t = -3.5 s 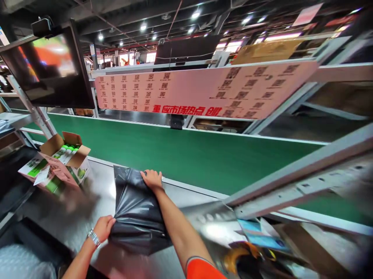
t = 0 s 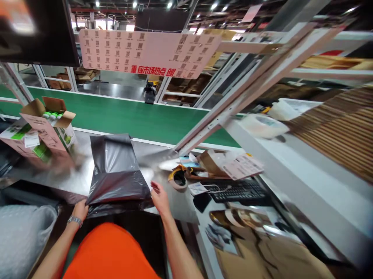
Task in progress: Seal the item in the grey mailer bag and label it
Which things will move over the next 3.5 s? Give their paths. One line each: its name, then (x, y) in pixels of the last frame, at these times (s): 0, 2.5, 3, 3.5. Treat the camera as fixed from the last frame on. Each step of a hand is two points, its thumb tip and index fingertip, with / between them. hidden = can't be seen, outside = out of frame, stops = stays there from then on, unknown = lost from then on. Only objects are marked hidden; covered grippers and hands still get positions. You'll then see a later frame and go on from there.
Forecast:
grey plastic mailer bag: (117, 177) (106, 174) stops

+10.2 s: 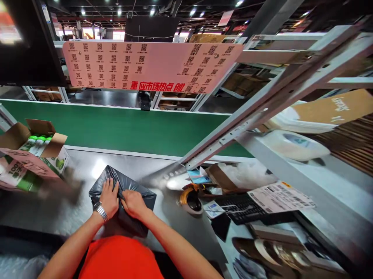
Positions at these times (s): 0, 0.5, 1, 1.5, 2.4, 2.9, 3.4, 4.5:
grey plastic mailer bag: (124, 200) (124, 204) (127, 204) (129, 204) (117, 210) (117, 210) (117, 210) (124, 199)
yellow tape dispenser with tape roll: (192, 199) (192, 199) (195, 202) (185, 190) (113, 176) (112, 183) hidden (173, 228)
left hand: (114, 198)/(117, 183) (129, 208)/(115, 183) (126, 198)/(115, 186) (125, 197)/(118, 186) (97, 156)/(102, 166) (91, 172)/(91, 177) (90, 183)/(91, 180) (101, 204)/(101, 178)
right hand: (120, 199)/(122, 198) (120, 197)/(120, 188) (183, 198)/(194, 197) (183, 190)/(181, 183) (118, 167)/(116, 166) (113, 186)/(114, 177) unknown

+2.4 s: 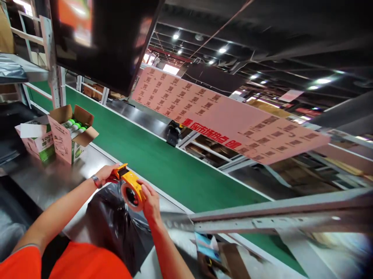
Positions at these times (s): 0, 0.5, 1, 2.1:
grey plastic mailer bag: (117, 225) (117, 225) (117, 225) (125, 216)
yellow tape dispenser with tape roll: (132, 190) (128, 196) hidden outside
left hand: (121, 163)/(120, 173) (103, 172)/(101, 177) (100, 182)/(100, 180) (100, 207)/(111, 183)
right hand: (141, 184)/(135, 181) (127, 199)/(128, 190) unknown

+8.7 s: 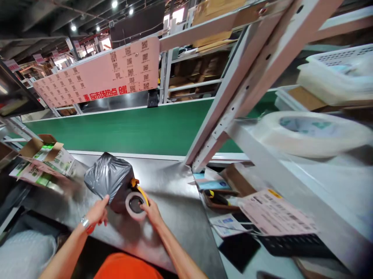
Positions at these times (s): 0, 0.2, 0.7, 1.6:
yellow tape dispenser with tape roll: (137, 201) (140, 193) (119, 231) (88, 211)
left hand: (107, 191)/(103, 213) (118, 192)/(118, 217) (101, 176)/(101, 165) (109, 200)/(107, 172)

